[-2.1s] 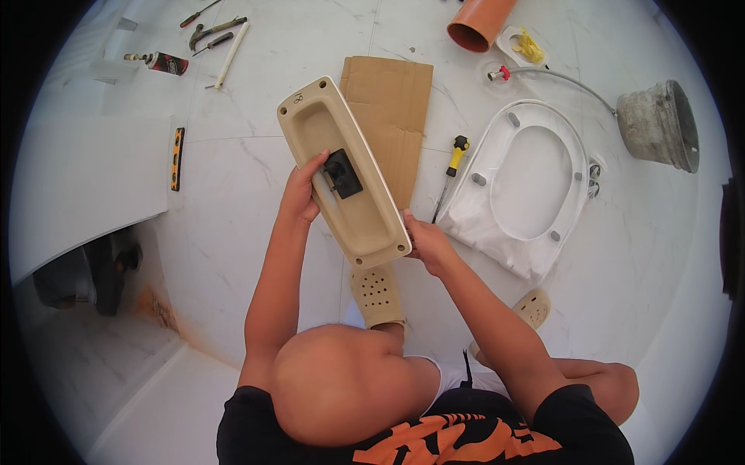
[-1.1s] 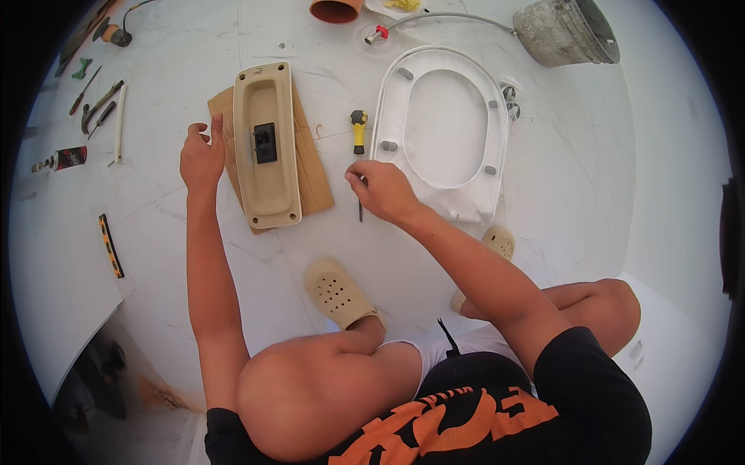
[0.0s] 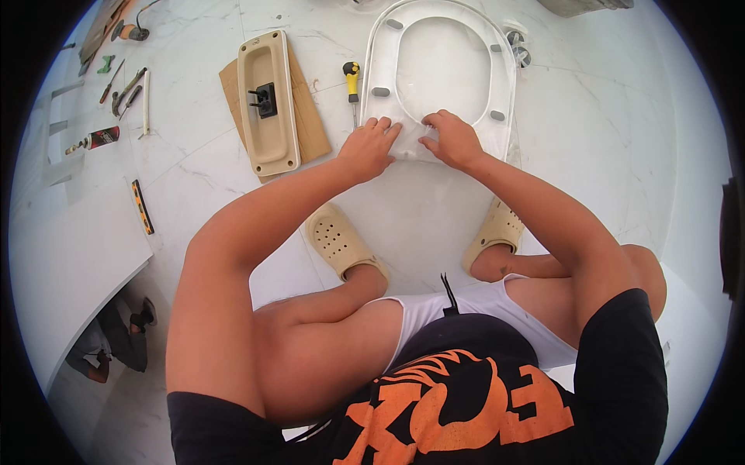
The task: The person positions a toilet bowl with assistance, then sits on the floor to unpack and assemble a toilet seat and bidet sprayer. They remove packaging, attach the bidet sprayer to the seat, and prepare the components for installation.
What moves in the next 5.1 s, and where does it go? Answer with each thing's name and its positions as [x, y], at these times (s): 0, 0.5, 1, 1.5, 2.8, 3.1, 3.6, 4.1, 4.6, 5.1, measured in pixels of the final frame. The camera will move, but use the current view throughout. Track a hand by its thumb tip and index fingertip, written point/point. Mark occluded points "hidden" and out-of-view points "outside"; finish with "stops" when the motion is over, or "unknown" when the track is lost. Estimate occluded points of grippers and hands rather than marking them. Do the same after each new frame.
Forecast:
white toilet seat in plastic wrap: [440, 76] [440, 76] [440, 76] [440, 83] [438, 87] stops
left hand: [392, 156]/[394, 135] [378, 201]/[379, 195] [418, 148]/[422, 125] [416, 161]/[419, 145] [401, 177]/[399, 176] [393, 180]/[401, 172] [385, 176]/[403, 166] [388, 179]/[405, 169] [402, 155]/[399, 148] [407, 158]/[403, 152]
right hand: [424, 139]/[428, 127] [422, 203]/[414, 200] [460, 149]/[467, 127] [473, 146]/[474, 138] [470, 192]/[468, 191] [468, 193]/[461, 186] [470, 179]/[463, 176] [465, 170]/[470, 163] stops

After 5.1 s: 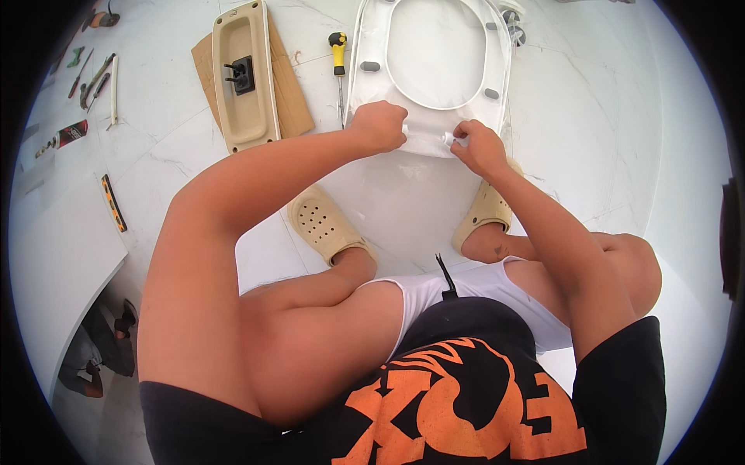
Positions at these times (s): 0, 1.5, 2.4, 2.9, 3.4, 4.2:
small clear zip bag: [513, 24] [526, 18] [428, 83] [419, 96] [419, 94] [408, 107]
round white seat hinge mount: hidden hidden [397, 69] [390, 85] [403, 102] [396, 106]
round white seat hinge mount: hidden hidden [424, 87] [416, 92] [498, 97] [421, 110]
left hand: [395, 134]/[390, 128] [388, 148]/[385, 125] [418, 47]/[425, 70] [384, 51]/[413, 74] [384, 53]/[406, 74] [411, 81]/[415, 93]
right hand: [456, 146]/[459, 136] [538, 31]/[539, 32] [469, 92]/[472, 83] [446, 108]/[445, 98] [510, 67]/[490, 67] [440, 120]/[447, 90]

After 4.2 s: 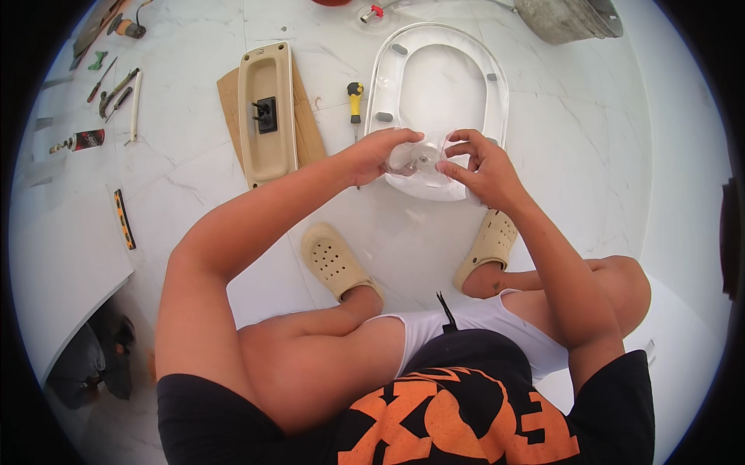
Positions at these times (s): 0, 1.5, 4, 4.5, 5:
small clear zip bag: [419, 159] [352, 221] hidden hidden hidden
round white seat hinge mount: [406, 156] [363, 150] [212, 282] [315, 215] [441, 200]
round white seat hinge mount: [428, 160] [368, 178] [222, 293] [311, 243] [426, 210]
braided metal hose with red fitting: outside outside hidden [610, 118] [532, 125]
left hand: [421, 134]/[423, 144] [365, 119]/[394, 139] [200, 272]/[209, 272] [332, 188]/[329, 208] [479, 172]/[483, 164]
right hand: [445, 170]/[452, 142] [396, 35]/[394, 29] unknown

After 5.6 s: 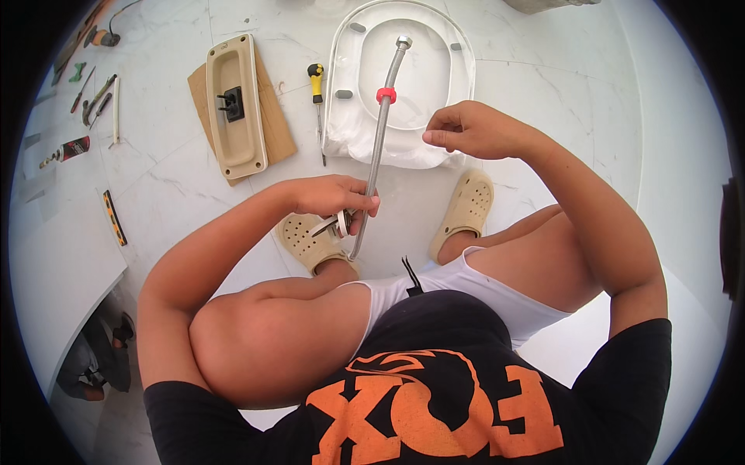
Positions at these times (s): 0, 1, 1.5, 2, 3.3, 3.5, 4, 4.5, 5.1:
round white seat hinge mount: [345, 221] [365, 120] [357, 97] [348, 74] [366, 88] [365, 88] [361, 73] [360, 84] [356, 78]
round white seat hinge mount: [335, 227] [394, 141] [406, 122] [374, 103] [394, 125] [399, 136] [403, 109] [398, 99] [404, 94]
braided metal hose with red fitting: [377, 151] [303, 91] [309, 76] [301, 72] [309, 85] [310, 87] [315, 67] [326, 79] [325, 77]
left hand: [379, 200]/[369, 214] [359, 81]/[379, 103] [355, 71]/[381, 90] [335, 52]/[377, 65] [346, 68]/[389, 75] [345, 68]/[389, 77] [335, 51]/[381, 60] [351, 59]/[392, 72] [341, 59]/[395, 69]
right hand: [430, 134]/[437, 138] [401, 148]/[397, 129] [417, 114]/[413, 114] [396, 126]/[397, 100] [407, 132]/[402, 97] [416, 116]/[411, 96] [411, 94]/[411, 99] [408, 95]/[408, 83] [417, 93]/[420, 83]

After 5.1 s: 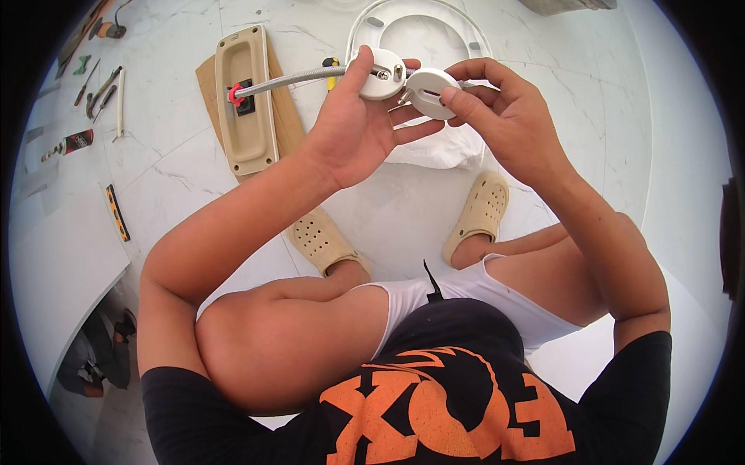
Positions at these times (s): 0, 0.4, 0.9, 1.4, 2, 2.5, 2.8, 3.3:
white toilet seat in plastic wrap: [420, 79] [420, 79] [420, 79] [420, 79] [397, 95] [400, 106] [364, 102] [320, 163]
round white seat hinge mount: [381, 73] [377, 79] [362, 96] [358, 93] [125, 221] [113, 372] [107, 383] [121, 428]
round white seat hinge mount: [433, 93] [424, 105] [368, 145] [357, 141] [158, 278] [165, 400] [159, 400] [156, 419]
braided metal hose with red fitting: [347, 71] [342, 76] [397, 118] [378, 107] [118, 170] [85, 344] [118, 367] [127, 410]
left hand: [365, 53]/[421, 67] [369, 57]/[418, 73] [378, 76]/[397, 110] [376, 71]/[390, 109] [146, 193]/[179, 238] [90, 344]/[148, 347] [86, 353]/[118, 343] [95, 415]/[104, 396]
right hand: [448, 93]/[448, 82] [437, 100]/[441, 94] [458, 81]/[456, 79] [474, 65]/[478, 73] [406, 30]/[422, 3] [407, 45]/[416, 18] [349, 25]/[357, 17] [322, 82]/[336, 81]

